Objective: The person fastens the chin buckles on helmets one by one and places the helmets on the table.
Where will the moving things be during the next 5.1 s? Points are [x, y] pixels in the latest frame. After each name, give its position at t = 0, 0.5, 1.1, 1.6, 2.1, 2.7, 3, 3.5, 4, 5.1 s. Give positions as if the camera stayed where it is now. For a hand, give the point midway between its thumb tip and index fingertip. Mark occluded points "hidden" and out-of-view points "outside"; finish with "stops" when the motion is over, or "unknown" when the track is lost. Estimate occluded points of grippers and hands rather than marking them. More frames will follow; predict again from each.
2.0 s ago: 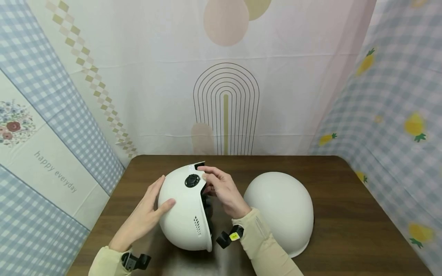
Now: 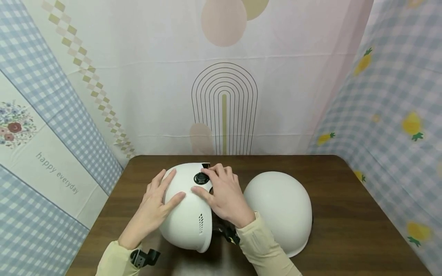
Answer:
left hand: [181, 182] [171, 187] [167, 191] [170, 193] [171, 192] [171, 192] [169, 193] [171, 195] [173, 195] [177, 194]
right hand: [199, 178] [201, 176] [206, 181] [206, 184] [206, 187] [207, 187] [207, 187] [207, 189] [208, 190] [210, 192]

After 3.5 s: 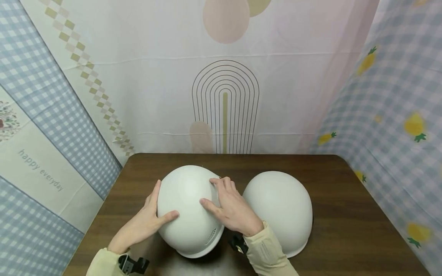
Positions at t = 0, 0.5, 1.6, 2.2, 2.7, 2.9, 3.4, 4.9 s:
left hand: [170, 195] [173, 194] [177, 194] stops

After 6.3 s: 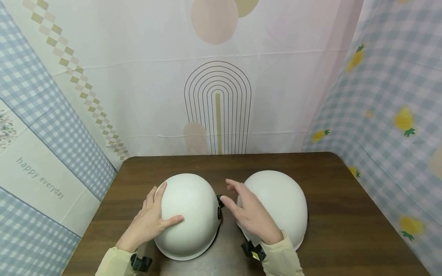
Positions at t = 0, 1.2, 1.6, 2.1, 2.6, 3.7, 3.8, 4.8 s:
left hand: [176, 198] [191, 185] [223, 187] [254, 186] [261, 187] unknown
right hand: [225, 187] [292, 186] [294, 189] [300, 192] stops

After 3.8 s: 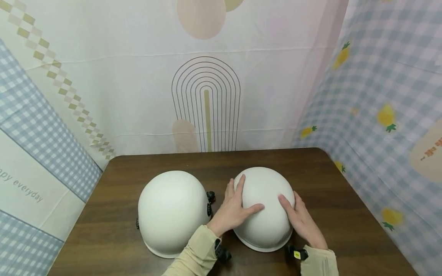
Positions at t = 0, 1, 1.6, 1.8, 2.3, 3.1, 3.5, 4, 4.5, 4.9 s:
right hand: [289, 192] [290, 190] [292, 187] [291, 187] [289, 186] [293, 187] [297, 186] [301, 189] stops

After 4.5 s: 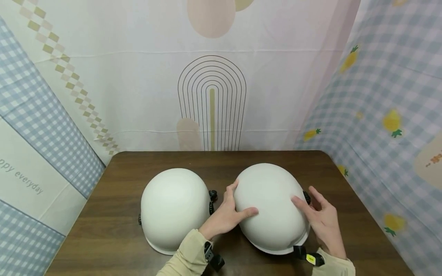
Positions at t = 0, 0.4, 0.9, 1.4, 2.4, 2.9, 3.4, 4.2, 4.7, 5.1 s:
left hand: [247, 192] [248, 192] [248, 192] [246, 193] [255, 194] [253, 196] [252, 195] [256, 190] stops
right hand: [305, 190] [306, 190] [301, 187] [303, 186] [309, 188] [307, 184] [302, 184] [293, 183] [286, 185] [281, 186]

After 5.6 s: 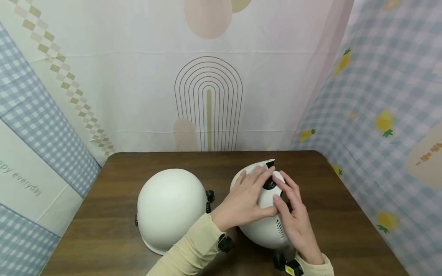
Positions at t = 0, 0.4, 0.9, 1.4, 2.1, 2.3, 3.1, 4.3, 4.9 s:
white helmet: [262, 205] [261, 206] [259, 206] [258, 207] [256, 208] stops
left hand: [277, 187] [281, 191] [278, 189] [275, 186] [268, 185] [266, 186] [255, 187] [240, 191] [235, 191]
right hand: [276, 186] [279, 186] [285, 189] [281, 200] [279, 204] [278, 203] [274, 203] [278, 199] [278, 197]

